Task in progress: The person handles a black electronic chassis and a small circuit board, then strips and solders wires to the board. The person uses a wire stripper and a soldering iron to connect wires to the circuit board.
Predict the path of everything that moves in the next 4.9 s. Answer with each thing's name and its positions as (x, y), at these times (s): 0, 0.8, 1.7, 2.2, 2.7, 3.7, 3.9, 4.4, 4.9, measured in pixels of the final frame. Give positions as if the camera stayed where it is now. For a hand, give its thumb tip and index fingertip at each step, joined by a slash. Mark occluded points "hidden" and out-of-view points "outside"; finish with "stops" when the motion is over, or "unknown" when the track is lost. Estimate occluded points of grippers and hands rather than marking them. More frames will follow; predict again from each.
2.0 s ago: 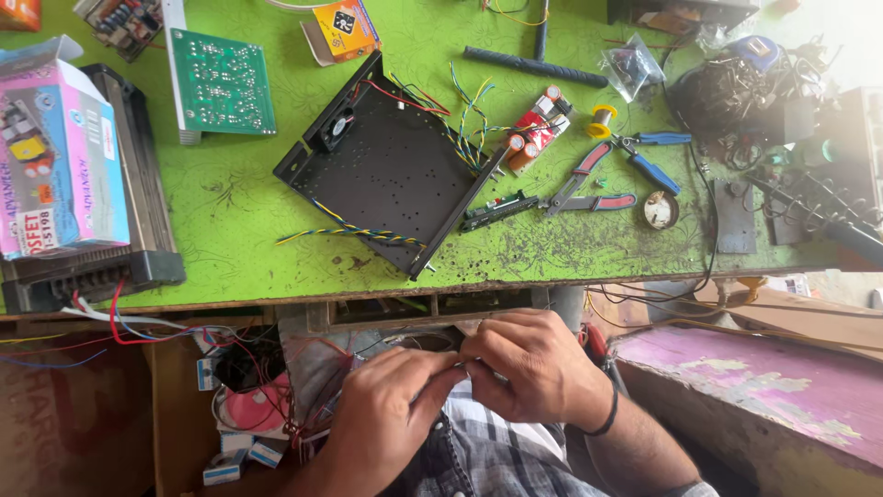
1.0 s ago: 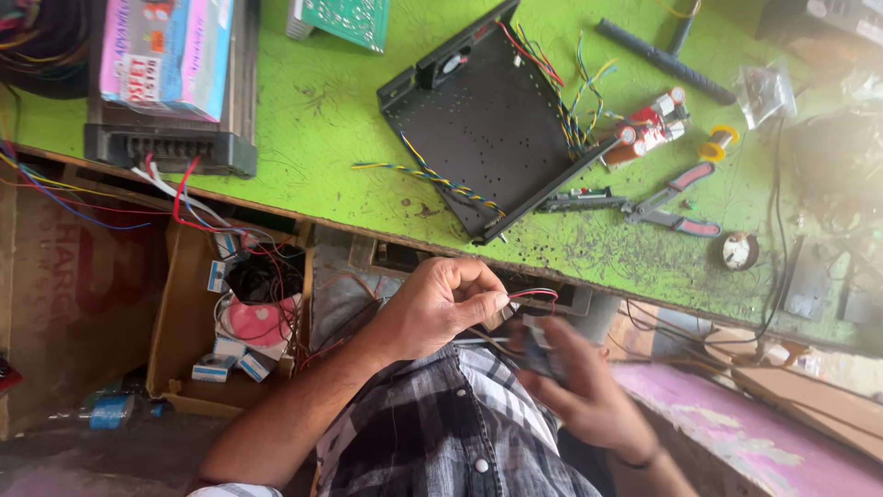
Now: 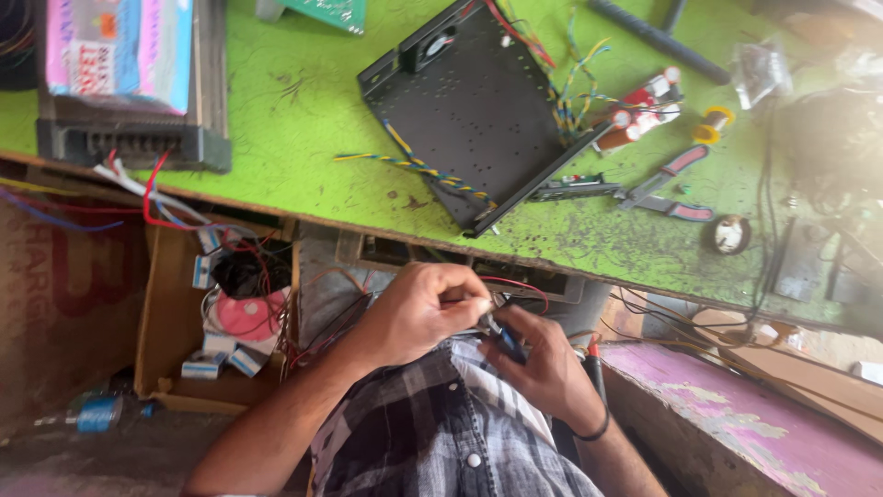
blue-handled wire cutters: (505, 335) (782, 158) stops
red and grey wire stripper: (658, 192) (658, 192) (675, 233) (693, 251) (531, 310) (517, 315) (516, 315) (530, 324) (505, 309)
thin red and black wire pair: (508, 283) (512, 236) (497, 256) (509, 270) (509, 291) (498, 293) (497, 293) (492, 292) (488, 286)
left hand: (481, 305)/(479, 309) (519, 231)/(505, 231) (488, 260)/(491, 261) (502, 280)/(501, 276) (503, 298)/(507, 285) (495, 298)/(498, 287) (498, 300)/(496, 291) (490, 293)/(494, 298) (485, 288)/(489, 294)
right hand: (490, 352)/(505, 320) (664, 219)/(672, 193) (663, 249)/(665, 247) (646, 266)/(656, 243) (514, 310)/(524, 272) (503, 319)/(507, 284) (507, 324)/(511, 306) (497, 342)/(491, 324) (489, 324)/(498, 285)

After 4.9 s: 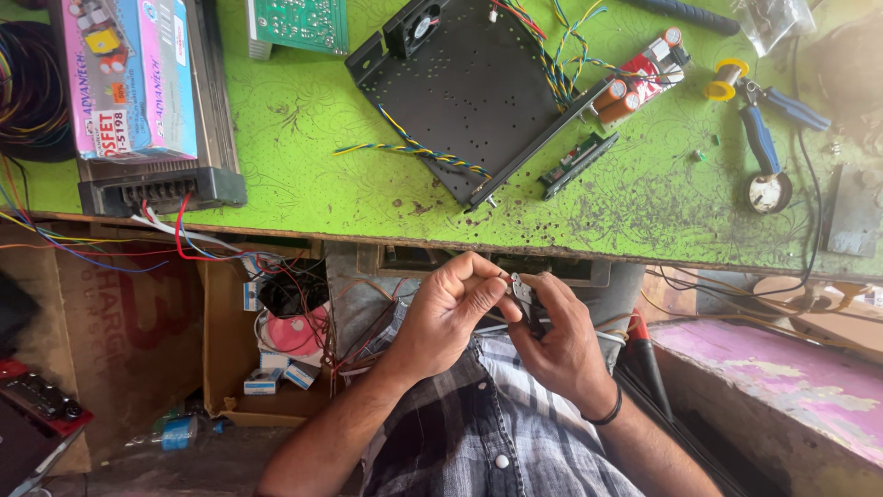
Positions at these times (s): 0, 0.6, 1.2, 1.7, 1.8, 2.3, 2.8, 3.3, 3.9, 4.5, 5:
red and grey wire stripper: (528, 301) (528, 306) (530, 311) (560, 311) (606, 267) (647, 195) stops
round flux tin: (768, 192) (768, 192) (768, 192) (768, 192) (768, 192) (768, 192) (768, 192) (768, 192) (797, 183) (828, 173) (531, 283)
left hand: (501, 283)/(508, 288) (505, 286)/(507, 291) (507, 291)/(508, 294) (493, 290)/(497, 295) (490, 286)/(493, 295) (488, 283)/(495, 282) (503, 298)/(508, 296) (500, 296)/(503, 297) (500, 296)/(502, 299) (506, 283)/(509, 283) (497, 294)/(492, 296)
right hand: (514, 318)/(517, 277) (514, 321)/(511, 281) (520, 324)/(524, 314) (538, 334)/(532, 327) (579, 273)/(590, 262) (746, 188)/(815, 169) (758, 128)/(772, 122) (733, 157)/(786, 127) (743, 131)/(754, 118) (776, 190)/(835, 163) (514, 311)/(550, 259)

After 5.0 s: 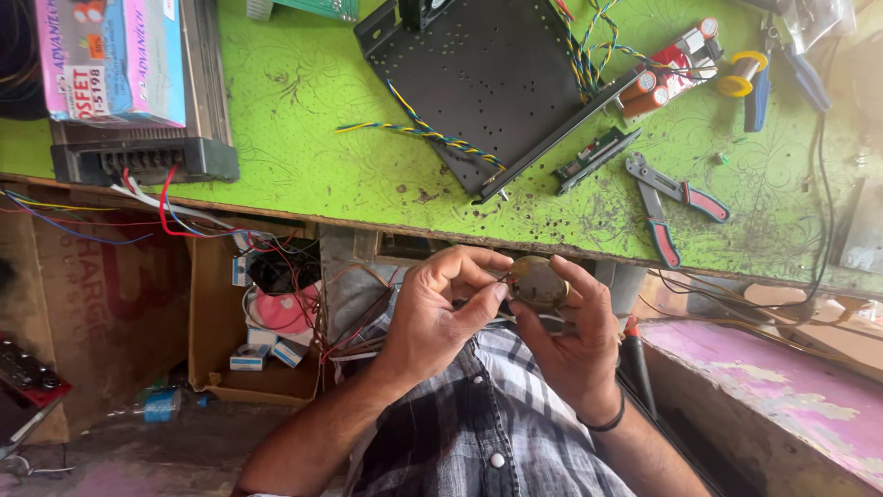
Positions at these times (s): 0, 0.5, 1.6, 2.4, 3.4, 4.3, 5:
round flux tin: (538, 283) (535, 287) (536, 285) (560, 270) (558, 286) (739, 178) (739, 178)
thin red and black wire pair: (504, 280) (502, 277) (514, 291) (511, 286) (513, 296) (503, 282) (510, 284)
right hand: (516, 308)/(558, 257) (519, 311)/(557, 266) (527, 309)/(558, 267) (552, 305)/(584, 239) (546, 313)/(569, 245) (766, 176)/(819, 150) (522, 301)/(519, 282)

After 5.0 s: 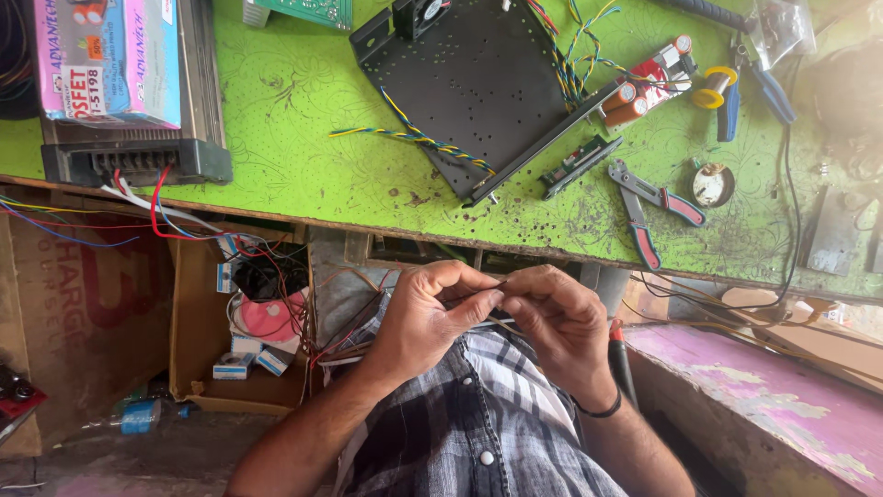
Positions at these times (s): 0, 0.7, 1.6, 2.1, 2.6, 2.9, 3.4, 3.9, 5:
small narrow circuit board with black panel: (581, 166) (581, 166) (534, 249) (525, 269) (520, 288) (515, 291) (536, 284) (546, 248) (550, 213)
thin red and black wire pair: (499, 286) (498, 284) (492, 283) (485, 286) (488, 319) (481, 320) (474, 283) (487, 289) (533, 243)
left hand: (497, 299)/(497, 292) (492, 297)/(497, 291) (486, 291)/(492, 288) (475, 294)/(481, 293) (480, 325)/(475, 320) (478, 327)/(473, 320) (470, 294)/(471, 303) (481, 292)/(485, 297) (531, 252)/(521, 246)
right hand: (511, 303)/(508, 284) (585, 206)/(591, 171) (579, 248)/(570, 216) (541, 279)/(553, 247) (521, 295)/(534, 268) (507, 308)/(528, 273) (516, 306)/(535, 258) (535, 273)/(548, 248) (608, 274)/(636, 248)

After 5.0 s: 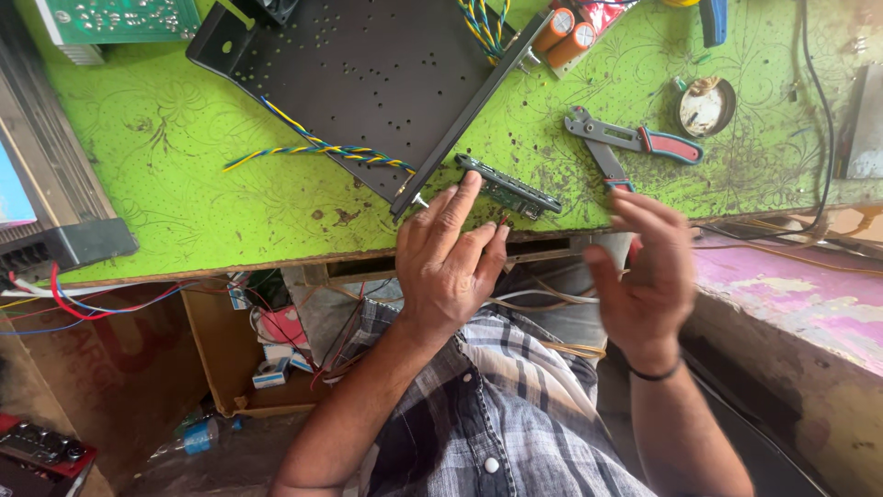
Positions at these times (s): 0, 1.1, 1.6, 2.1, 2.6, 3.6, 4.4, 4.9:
blue-handled wire cutters: (713, 17) (713, 17) (563, 363) (518, 361) (521, 357) (803, 159) (774, 27) (774, 27)
yellow solder spool: (680, 3) (680, 3) (680, 3) (680, 3) (680, 3) (680, 3) outside (584, 218)
thin red and black wire pair: (502, 222) (465, 308) (497, 306) (488, 305) (486, 305) (491, 295) (480, 215) (484, 218)
left hand: (503, 233)/(489, 229) (468, 314)/(463, 316) (491, 321)/(485, 321) (481, 323)/(477, 323) (481, 323)/(475, 323) (488, 307)/(477, 298) (481, 223)/(466, 225) (485, 228)/(469, 231)
right hand: (592, 243)/(620, 207) outside (592, 357)/(578, 303) (519, 372)/(514, 305) (518, 368)/(515, 313) (752, 164)/(752, 148) (702, 22)/outside (576, 225)/(604, 192)

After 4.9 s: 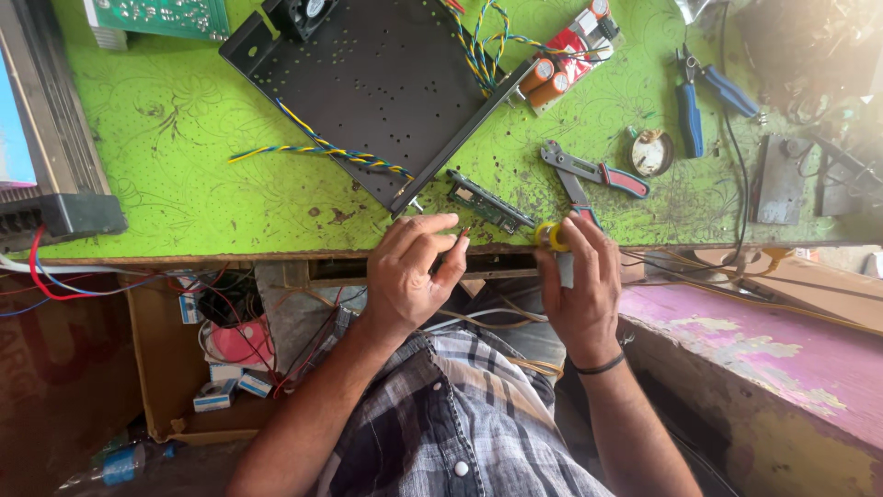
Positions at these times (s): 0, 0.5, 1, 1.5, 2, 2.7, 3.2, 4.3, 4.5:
small narrow circuit board with black panel: (490, 203) (490, 203) (490, 203) (490, 203) (485, 201) (514, 229) (499, 209) stops
yellow solder spool: (553, 236) (576, 204) stops
blue-handled soldering iron: hidden hidden hidden hidden (596, 178) (626, 187) (776, 308) (714, 324) (713, 324)
thin red and black wire pair: (465, 232) (472, 247) (469, 244) (463, 234) (451, 252) (489, 275) (493, 251) stops
left hand: (465, 241)/(451, 242) (472, 249)/(458, 248) (469, 245)/(458, 245) (466, 240)/(452, 242) (452, 260)/(435, 260) (488, 292)/(471, 290) (496, 255)/(476, 262) (488, 256)/(469, 269) (489, 257)/(468, 269)
right hand: (543, 247)/(569, 218) (855, 279)/(858, 267) (851, 250)/(843, 246) (767, 358)/(814, 359) (504, 237)/(526, 206) (532, 262)/(556, 229) (749, 348)/(778, 324) (752, 349)/(749, 325) (752, 346)/(749, 326)

